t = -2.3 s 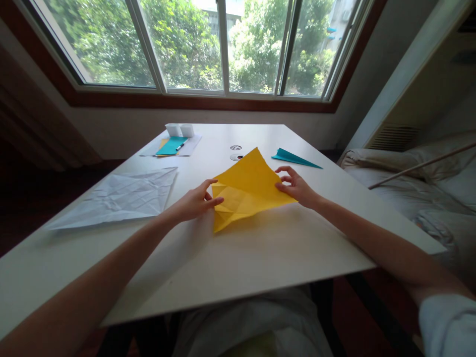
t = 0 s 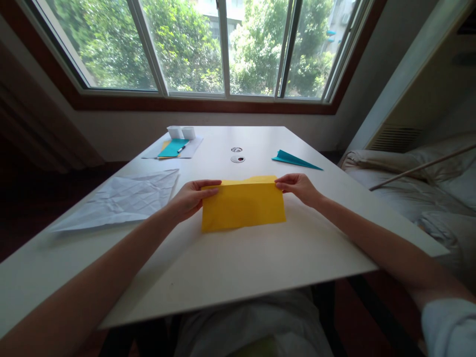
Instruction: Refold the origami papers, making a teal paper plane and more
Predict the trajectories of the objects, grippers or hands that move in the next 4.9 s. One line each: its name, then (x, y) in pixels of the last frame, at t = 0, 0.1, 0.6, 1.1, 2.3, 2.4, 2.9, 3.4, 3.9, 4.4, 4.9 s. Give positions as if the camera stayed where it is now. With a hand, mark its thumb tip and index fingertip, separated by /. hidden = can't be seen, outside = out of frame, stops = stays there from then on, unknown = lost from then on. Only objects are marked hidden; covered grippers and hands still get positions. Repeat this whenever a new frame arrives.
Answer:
yellow origami paper: (244, 201) (244, 202) (253, 214) (253, 213) (246, 188) (246, 188) (243, 201) (242, 206) (249, 206) (243, 199) (241, 200)
left hand: (220, 190)/(221, 183) (220, 190)/(221, 183) (228, 198)/(231, 190) (226, 199)/(231, 188) (223, 185)/(221, 182) (225, 185)/(223, 183) (234, 196)/(238, 191) (234, 192)/(230, 175) (237, 199)/(234, 192) (231, 195)/(231, 191) (231, 192)/(227, 184)
right hand: (277, 185)/(275, 183) (278, 183)/(277, 182) (268, 167)/(263, 169) (263, 176)/(249, 170) (268, 175)/(265, 168) (265, 176)/(263, 172) (256, 184)/(255, 185) (254, 190)/(256, 185) (258, 195)/(255, 196) (258, 195)/(252, 194) (255, 196)/(248, 186)

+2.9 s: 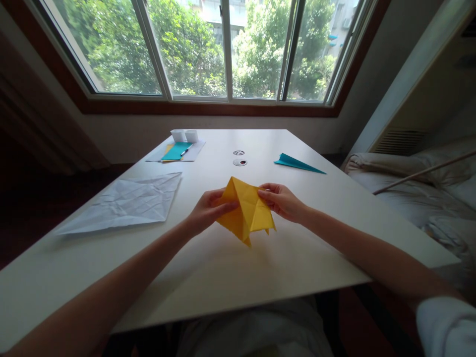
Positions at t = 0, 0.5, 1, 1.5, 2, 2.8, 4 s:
left hand: (237, 205)/(241, 199) (238, 200)/(233, 182) (240, 207)/(237, 199) (235, 202)/(234, 198) (235, 200)/(230, 191) (241, 224)/(239, 221) (236, 219)/(239, 203)
right hand: (259, 192)/(258, 192) (257, 198)/(259, 192) (261, 202)/(258, 203) (261, 202)/(255, 201) (258, 204)/(251, 193) (257, 211)/(251, 210) (255, 219)/(249, 202)

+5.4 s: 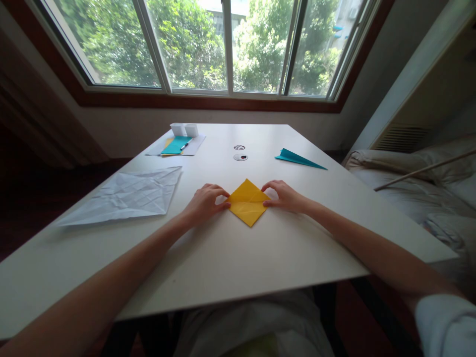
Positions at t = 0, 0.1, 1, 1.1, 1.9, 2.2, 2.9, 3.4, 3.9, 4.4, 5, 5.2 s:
yellow origami paper: (248, 203) (248, 202) (251, 204) (251, 204) (251, 204) (249, 203) (249, 200) (250, 188) (249, 206) stops
left hand: (230, 204)/(229, 199) (230, 204)/(229, 200) (242, 208)/(239, 207) (243, 210)/(247, 208) (238, 210)/(229, 213) (235, 206)/(226, 205) (239, 200)/(233, 191) (234, 192)/(231, 186) (224, 205)/(234, 206) (229, 209)/(235, 207) (230, 211)/(234, 209) (232, 209)/(232, 211)
right hand: (263, 204)/(262, 194) (264, 204)/(263, 195) (264, 205)/(262, 205) (262, 206)/(257, 204) (273, 202)/(273, 205) (267, 202)/(270, 199) (266, 201)/(260, 190) (266, 190)/(261, 186) (270, 202)/(262, 203) (268, 214)/(262, 204) (267, 206)/(262, 206) (266, 206)/(262, 207)

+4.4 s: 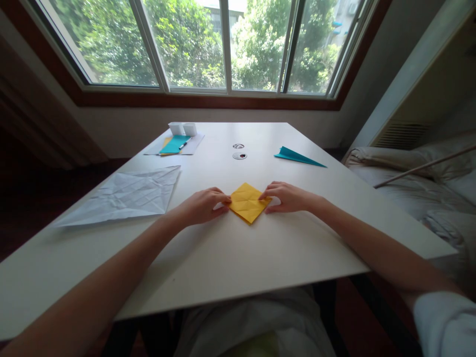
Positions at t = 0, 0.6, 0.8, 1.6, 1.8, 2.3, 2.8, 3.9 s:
left hand: (227, 208)/(233, 205) (228, 210)/(232, 208) (230, 208)/(230, 209) (231, 205)/(247, 205) (233, 207)/(248, 205) (229, 205)/(239, 207) (218, 204)/(229, 203) (226, 194)/(229, 194)
right hand: (267, 212)/(260, 202) (265, 204)/(261, 205) (265, 205)/(261, 205) (261, 201)/(248, 202) (260, 204)/(248, 206) (266, 202)/(260, 207) (271, 204)/(268, 207) (264, 212)/(258, 200)

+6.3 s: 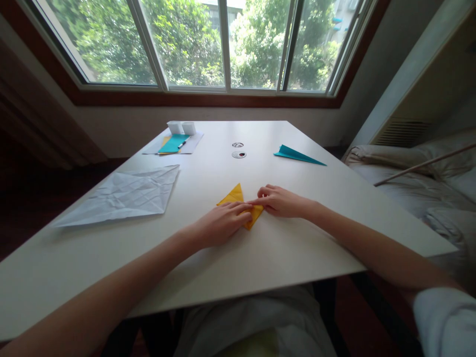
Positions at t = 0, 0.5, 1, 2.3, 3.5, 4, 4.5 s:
left hand: (242, 224)/(252, 222) (241, 225)/(255, 223) (241, 231)/(250, 230) (233, 213)/(237, 213) (236, 217)/(248, 216) (227, 218)/(240, 221) unknown
right hand: (263, 205)/(247, 205) (267, 205)/(262, 206) (259, 209)/(260, 204) (261, 206)/(254, 204) (252, 208)/(253, 207) (255, 213)/(249, 214) (257, 214)/(249, 216)

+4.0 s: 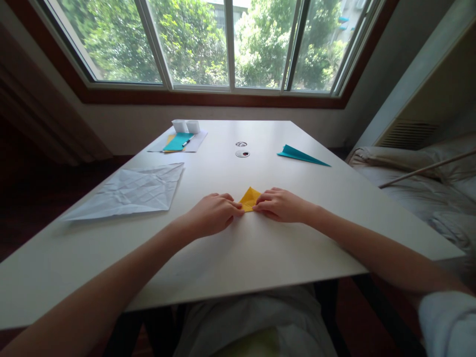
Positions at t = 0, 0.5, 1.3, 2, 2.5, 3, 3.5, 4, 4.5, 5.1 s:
yellow origami paper: (249, 200) (247, 202) (251, 203) (249, 202) (240, 194) (247, 195) (245, 197) (252, 200) (253, 195) (251, 194)
right hand: (260, 212)/(254, 213) (262, 213)/(254, 214) (267, 206)/(260, 205) (261, 197)/(258, 191) (249, 197)/(247, 192) (249, 195)/(250, 190) (249, 198)/(249, 191) (255, 193)/(253, 189) (259, 187)/(257, 184) (266, 175)/(254, 185)

